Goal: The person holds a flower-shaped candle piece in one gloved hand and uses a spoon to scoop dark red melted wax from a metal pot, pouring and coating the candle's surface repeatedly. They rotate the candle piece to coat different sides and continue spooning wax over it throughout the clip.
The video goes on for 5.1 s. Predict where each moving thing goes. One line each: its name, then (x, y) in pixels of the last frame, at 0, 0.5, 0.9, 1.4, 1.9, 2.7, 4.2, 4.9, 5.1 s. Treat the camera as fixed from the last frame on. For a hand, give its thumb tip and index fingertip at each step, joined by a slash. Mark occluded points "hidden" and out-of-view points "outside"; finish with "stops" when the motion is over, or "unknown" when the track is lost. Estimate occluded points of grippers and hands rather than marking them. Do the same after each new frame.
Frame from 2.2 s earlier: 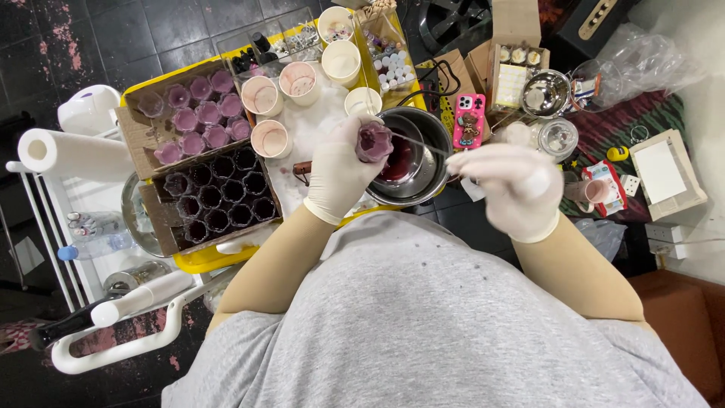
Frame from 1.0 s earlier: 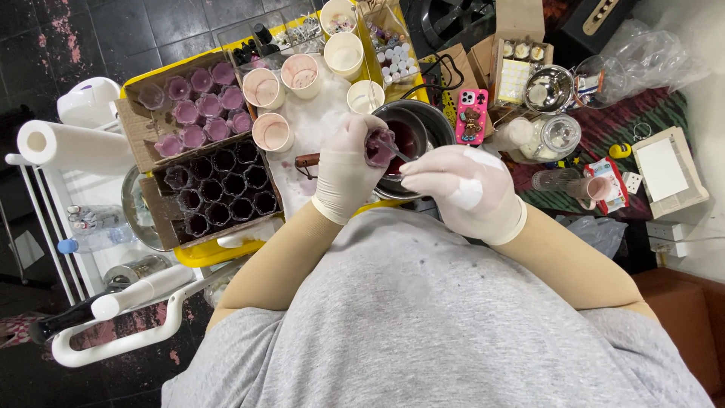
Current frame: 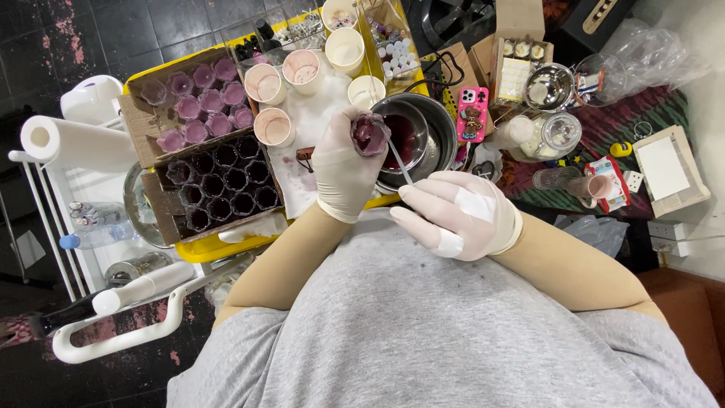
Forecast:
small faceted glass with purple wax: (369, 134) (375, 140) (376, 142) (374, 139) (375, 144) (380, 151) (377, 156) (386, 169) (385, 169)
long thin metal spoon: (402, 167) (401, 158) (402, 147) (406, 165) (410, 160) (410, 162) (396, 157) (430, 147) (425, 154)
left hand: (384, 136)/(365, 113) (386, 142)/(374, 118) (388, 150)/(374, 123) (394, 145)/(374, 120) (393, 156)/(379, 126) (397, 163)/(386, 134) (393, 168)/(385, 143) (393, 182)/(395, 158) (395, 181)/(394, 159)
right hand: (412, 218)/(397, 210) (415, 185)/(399, 179) (419, 162)/(413, 160) (415, 207)/(406, 203) (441, 182)/(432, 194) (435, 184)/(434, 182) (446, 142)/(443, 131) (475, 101)/(474, 100) (465, 121)/(466, 107)

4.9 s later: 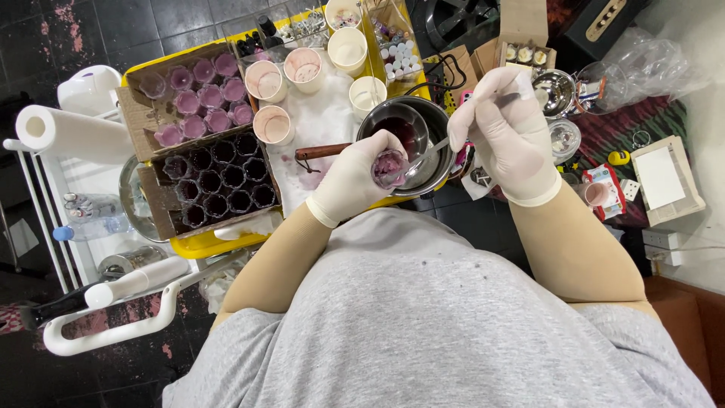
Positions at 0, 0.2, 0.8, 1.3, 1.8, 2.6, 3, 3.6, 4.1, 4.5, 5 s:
long thin metal spoon: (436, 147) (431, 154) (419, 150) (437, 131) (435, 136) (417, 163) (429, 147) (429, 144) (410, 181) (425, 142) (423, 150)
right hand: (483, 103)/(482, 102) (473, 123)/(474, 108) (455, 120)/(458, 111) (489, 77)/(486, 81) (489, 83)/(486, 87) (447, 144)/(441, 135) (470, 104)/(465, 93) (458, 96)/(455, 92) (435, 157)/(427, 157) (450, 125)/(454, 105) (486, 103)/(466, 109)

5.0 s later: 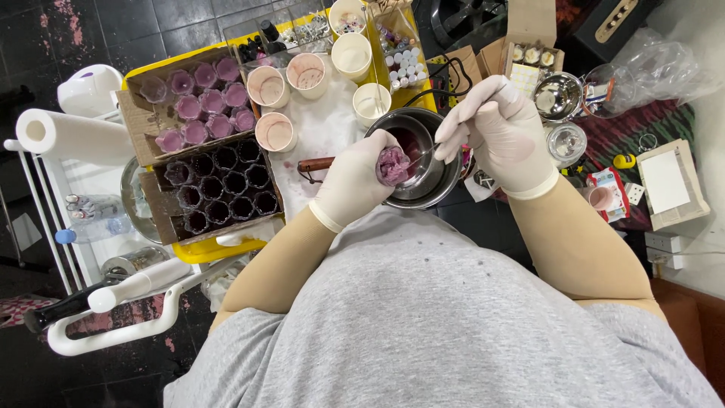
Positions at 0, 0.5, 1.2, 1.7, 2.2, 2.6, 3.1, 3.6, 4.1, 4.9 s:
small faceted glass with purple wax: (393, 165) (389, 160) (369, 145) (367, 147) stops
long thin metal spoon: (427, 152) (438, 139) (433, 147) (419, 142) (425, 137) (428, 134) (424, 136) (422, 139) (417, 136) (427, 126)
left hand: (397, 178)/(395, 152) (397, 170)/(392, 146) (372, 154)/(366, 129) (373, 153)/(363, 133) stops
right hand: (491, 105)/(471, 111) (501, 104)/(485, 106) (479, 142)/(468, 146) (448, 139)/(436, 140) (449, 131)/(436, 123) (453, 123)/(445, 112) (451, 124)/(442, 116) (444, 119)/(433, 112) (432, 117)/(422, 109) (448, 102)/(441, 97)

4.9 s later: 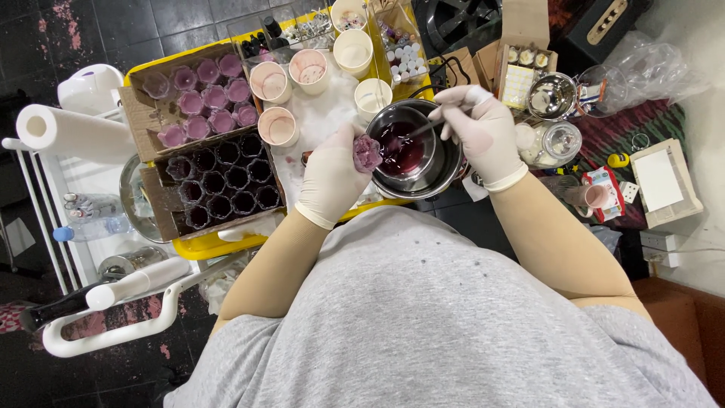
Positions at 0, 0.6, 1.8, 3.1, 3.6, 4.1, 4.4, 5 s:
small faceted glass with purple wax: (366, 153) (369, 155) (371, 150) (387, 151) (391, 143) (377, 131) (377, 133) (381, 138)
long thin metal spoon: (426, 128) (433, 134) (440, 126) (442, 146) (440, 146) (445, 137) (443, 144) (423, 150)
left hand: (371, 159)/(361, 138) (377, 159)/(364, 140) (377, 165)/(363, 136) (391, 168)/(377, 149) (379, 148)/(381, 140) (383, 154)/(375, 124) (384, 157)/(375, 127) (387, 162)/(382, 138)
right hand: (447, 104)/(440, 99) (469, 113)/(461, 102) (478, 113)/(474, 102) (483, 142)/(479, 132) (478, 146)/(472, 135) (506, 137)/(507, 123) (496, 140)/(494, 128) (472, 158)/(470, 153)

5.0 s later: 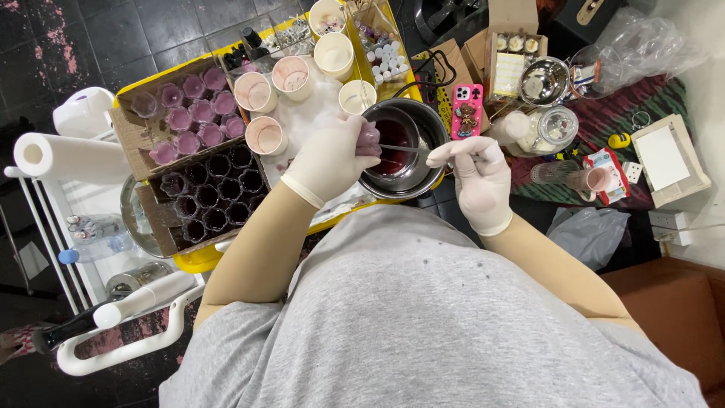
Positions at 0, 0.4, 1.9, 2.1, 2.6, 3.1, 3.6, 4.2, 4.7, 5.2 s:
small faceted glass with purple wax: (368, 139) (380, 141) (349, 146) (351, 147) (353, 151) (369, 142) (376, 138) (371, 146) (365, 147) (371, 152)
long thin metal spoon: (410, 150) (419, 150) (412, 146) (418, 145) (433, 140) (436, 153) (410, 167) (404, 172) (403, 154) (418, 145)
left hand: (376, 163)/(370, 139) (377, 162)/(368, 137) (359, 161)/(351, 131) (362, 162)/(353, 133) (362, 164)/(357, 138) (378, 155)/(365, 129) (380, 141)/(369, 125) (384, 147)/(365, 127) (384, 151)/(359, 130) (385, 157)/(368, 131)
right hand: (459, 154)/(457, 149) (464, 150)/(461, 146) (451, 139)/(441, 126) (456, 133)/(448, 120) (480, 121)/(473, 111) (494, 167)/(471, 171) (426, 200)/(405, 195) (428, 201)/(406, 200) (440, 154)/(429, 137) (465, 120)/(454, 96)

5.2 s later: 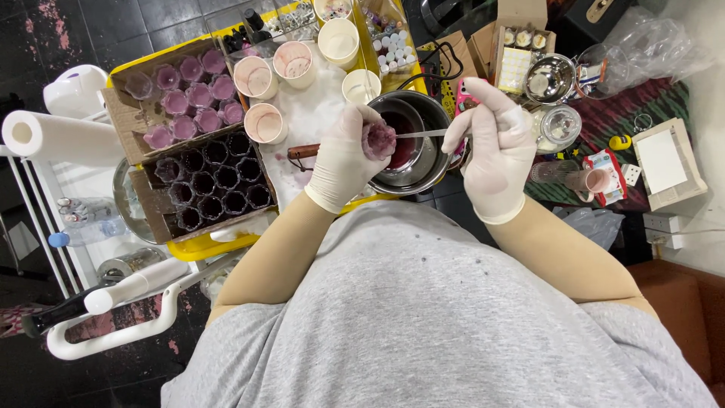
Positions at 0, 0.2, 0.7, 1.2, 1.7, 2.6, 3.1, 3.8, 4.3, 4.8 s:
small faceted glass with purple wax: (378, 141) (381, 146) (382, 141) (359, 126) (353, 129) (358, 135) (359, 139) (359, 143) stops
long thin metal spoon: (428, 134) (430, 133) (432, 137) (458, 118) (434, 139) (426, 138) stops
left hand: (393, 146)/(376, 119) (394, 154)/(379, 124) (397, 153)/(381, 123) (381, 134)/(357, 111) (382, 139)/(351, 114) (384, 145)/(354, 123) (385, 149)/(356, 125) stops
right hand: (479, 108)/(468, 83) (484, 106)/(472, 81) (489, 106)/(481, 81) (527, 108)/(520, 89) (484, 115)/(471, 105) (458, 130)/(444, 117) (476, 119)/(463, 107) (468, 116)/(458, 112) stops

